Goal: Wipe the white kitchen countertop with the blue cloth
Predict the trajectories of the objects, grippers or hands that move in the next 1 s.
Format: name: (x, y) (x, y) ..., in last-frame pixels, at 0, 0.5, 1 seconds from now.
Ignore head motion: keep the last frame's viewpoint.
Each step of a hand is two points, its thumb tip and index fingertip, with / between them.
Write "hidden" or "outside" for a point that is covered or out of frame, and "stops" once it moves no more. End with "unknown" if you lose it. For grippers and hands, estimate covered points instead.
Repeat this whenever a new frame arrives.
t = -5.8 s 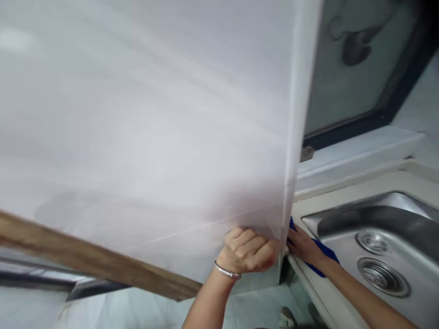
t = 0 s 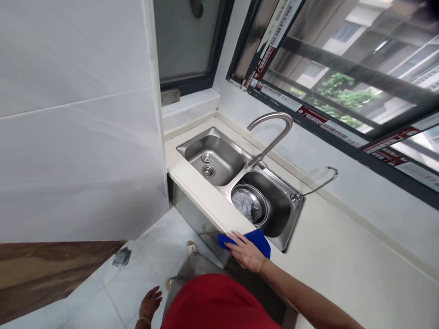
blue cloth: (252, 242) (208, 199) (233, 224)
right hand: (234, 257)/(229, 256) (192, 212)/(186, 204) (221, 244)/(215, 238)

